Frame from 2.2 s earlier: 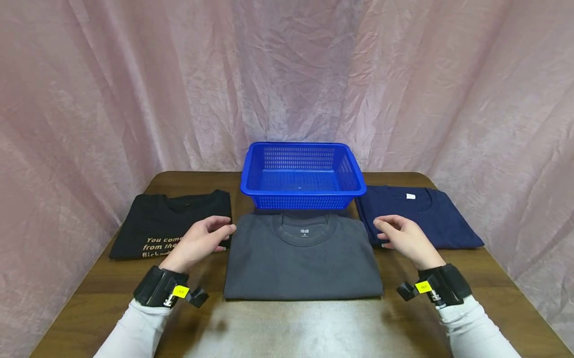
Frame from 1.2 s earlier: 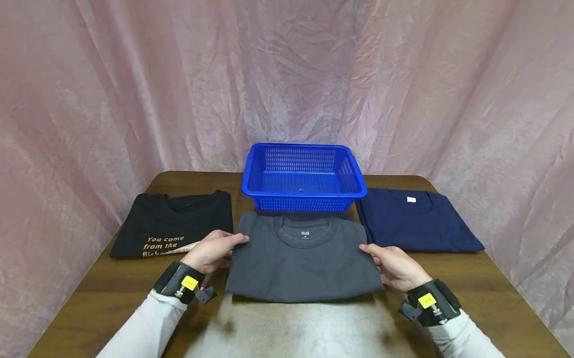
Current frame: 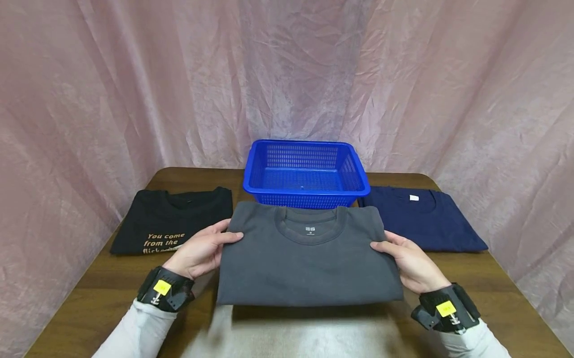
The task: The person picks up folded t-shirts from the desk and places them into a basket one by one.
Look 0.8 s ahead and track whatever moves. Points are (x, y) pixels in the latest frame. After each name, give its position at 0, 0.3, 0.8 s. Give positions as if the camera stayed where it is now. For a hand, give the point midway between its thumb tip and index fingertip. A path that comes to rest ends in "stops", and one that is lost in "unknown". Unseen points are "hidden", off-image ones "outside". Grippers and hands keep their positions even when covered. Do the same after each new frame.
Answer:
folded gray t-shirt: (309, 257) (311, 252) (320, 231)
left hand: (242, 227) (241, 223) (243, 205)
right hand: (366, 237) (371, 232) (381, 213)

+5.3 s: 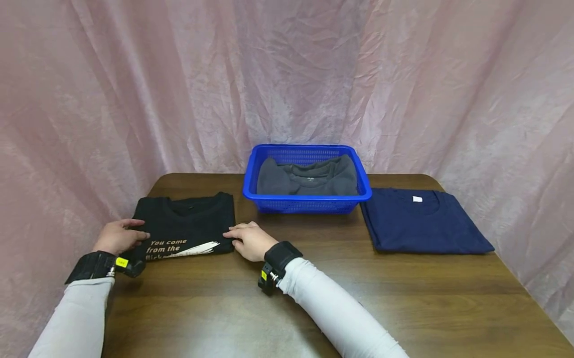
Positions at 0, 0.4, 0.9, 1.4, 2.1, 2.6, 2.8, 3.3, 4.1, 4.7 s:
folded black printed t-shirt: (182, 227) (182, 230) (184, 238) (187, 249) (190, 260) (191, 265) (191, 265) (190, 267) (184, 259) (216, 220)
left hand: (144, 229) (146, 231) (147, 239) (149, 249) (151, 258) (151, 261) (147, 257) (145, 255) (143, 244) (164, 206)
right hand: (227, 237) (229, 239) (234, 252) (239, 269) (243, 281) (246, 286) (246, 273) (233, 253) (240, 237) (275, 198)

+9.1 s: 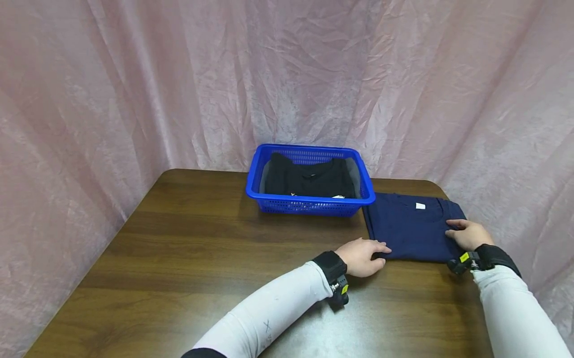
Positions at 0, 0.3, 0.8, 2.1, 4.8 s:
folded navy t-shirt: (418, 228) (419, 234) (419, 244) (424, 267) (369, 204)
left hand: (385, 256) (384, 264) (381, 279) (373, 264) (307, 186)
right hand: (444, 227) (445, 232) (445, 242) unknown

